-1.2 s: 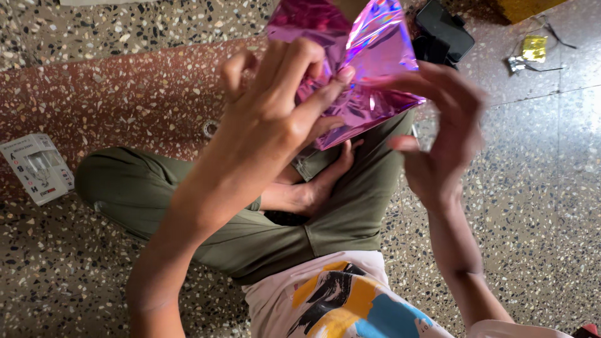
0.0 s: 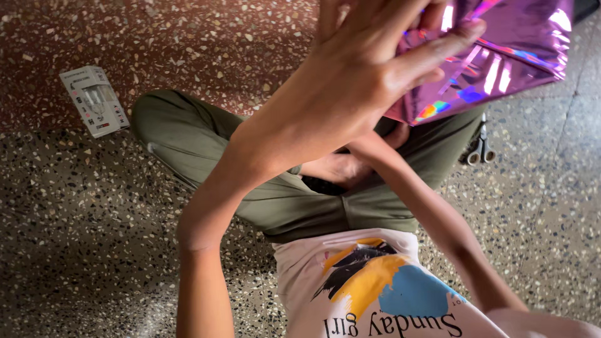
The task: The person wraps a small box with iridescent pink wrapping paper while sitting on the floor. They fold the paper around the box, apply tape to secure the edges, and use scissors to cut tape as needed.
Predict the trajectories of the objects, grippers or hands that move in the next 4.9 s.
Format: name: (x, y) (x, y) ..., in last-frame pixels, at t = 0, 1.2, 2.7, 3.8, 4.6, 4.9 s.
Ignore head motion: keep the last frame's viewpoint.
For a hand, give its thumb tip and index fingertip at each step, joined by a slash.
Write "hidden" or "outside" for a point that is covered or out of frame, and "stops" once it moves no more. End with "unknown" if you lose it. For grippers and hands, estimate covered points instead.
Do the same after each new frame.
box wrapped in iridescent pink paper: (477, 52) (482, 58) (480, 63) (476, 64) (475, 66) (471, 66)
green and yellow tape roll: hidden (432, 207) (461, 195) (445, 191) (461, 182) (456, 189)
left hand: (405, 123)/(475, 30) (441, 66)/(469, 29) (449, 81)/(474, 35) (446, 83)/(464, 39) (447, 85)/(463, 40) (441, 88)/(460, 41)
right hand: (312, 97)/(309, 86) (486, 209)/(429, 193) (449, 215)/(430, 205) (436, 227)/(425, 199) (442, 212)/(448, 186) (453, 216)/(451, 198)

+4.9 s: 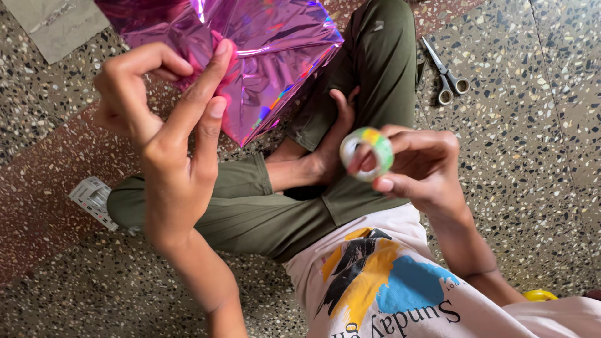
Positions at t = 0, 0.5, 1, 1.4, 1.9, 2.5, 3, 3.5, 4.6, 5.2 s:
green and yellow tape roll: (366, 154) (366, 180) (370, 191) (366, 187) (373, 188) (373, 188) (373, 187) (375, 190) (371, 182) (374, 186)
left hand: (233, 100)/(227, 50) (231, 98)/(223, 58) (229, 102)/(224, 60) (229, 104)/(225, 61) (227, 108)/(222, 63) (225, 107)/(220, 62) (223, 106)/(221, 63) (225, 107)/(221, 66) (229, 108)/(227, 67) (223, 107)/(218, 65)
right hand: (373, 184)/(367, 165) (391, 197)/(374, 195) (392, 212)/(378, 204) (378, 218)/(368, 200) (391, 230)/(374, 198) (389, 234)/(374, 201) (387, 225)/(378, 197) (395, 227)/(381, 203) (380, 207)/(371, 192) (404, 219)/(381, 195)

